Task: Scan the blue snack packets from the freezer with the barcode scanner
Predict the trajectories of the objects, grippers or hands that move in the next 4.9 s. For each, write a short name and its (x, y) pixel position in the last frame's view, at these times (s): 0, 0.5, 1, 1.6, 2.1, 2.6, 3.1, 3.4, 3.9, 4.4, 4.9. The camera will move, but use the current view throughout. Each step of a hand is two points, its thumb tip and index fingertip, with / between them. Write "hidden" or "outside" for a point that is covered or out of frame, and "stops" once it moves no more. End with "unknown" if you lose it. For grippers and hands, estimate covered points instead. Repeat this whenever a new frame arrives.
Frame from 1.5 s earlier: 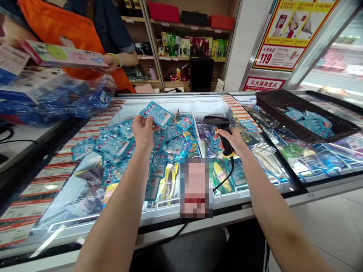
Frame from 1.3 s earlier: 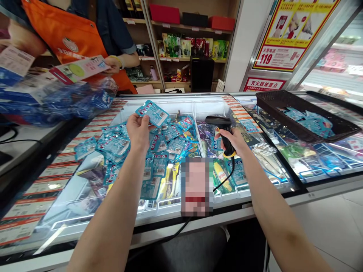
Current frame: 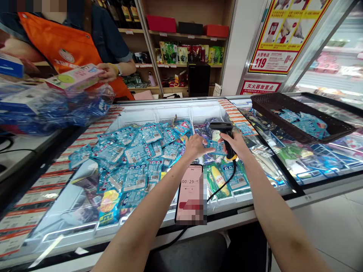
black and yellow barcode scanner: (226, 136) (221, 135) (216, 141) (212, 142) (211, 143) (219, 137) (231, 139) (240, 149) (248, 159) (247, 155) (233, 154)
blue snack packet: (209, 145) (184, 131) (178, 132) (179, 132) (178, 132) (173, 130) hidden hidden hidden hidden hidden
blue snack packet: (236, 177) (236, 177) (236, 177) (236, 177) (236, 177) (236, 177) (236, 177) (236, 177) (236, 177) (229, 172) (210, 156)
left hand: (214, 149)/(205, 146) (179, 133)/(176, 127) (172, 133)/(170, 126) (173, 134)/(170, 127) (173, 134)/(170, 127) (164, 131)/(163, 124) (157, 141)/(155, 133) (183, 154)/(184, 148) (226, 174)/(221, 164) (226, 168)/(221, 164) (203, 153)/(206, 152)
right hand: (221, 134)/(221, 141) (218, 136)/(218, 139) (213, 143)/(213, 145) (209, 147)/(210, 147) (208, 147)/(210, 147) (217, 137)/(214, 138) (229, 137)/(224, 138) (237, 147)/(232, 148) (247, 156)/(240, 157) (247, 153)/(241, 155) (231, 150)/(227, 153)

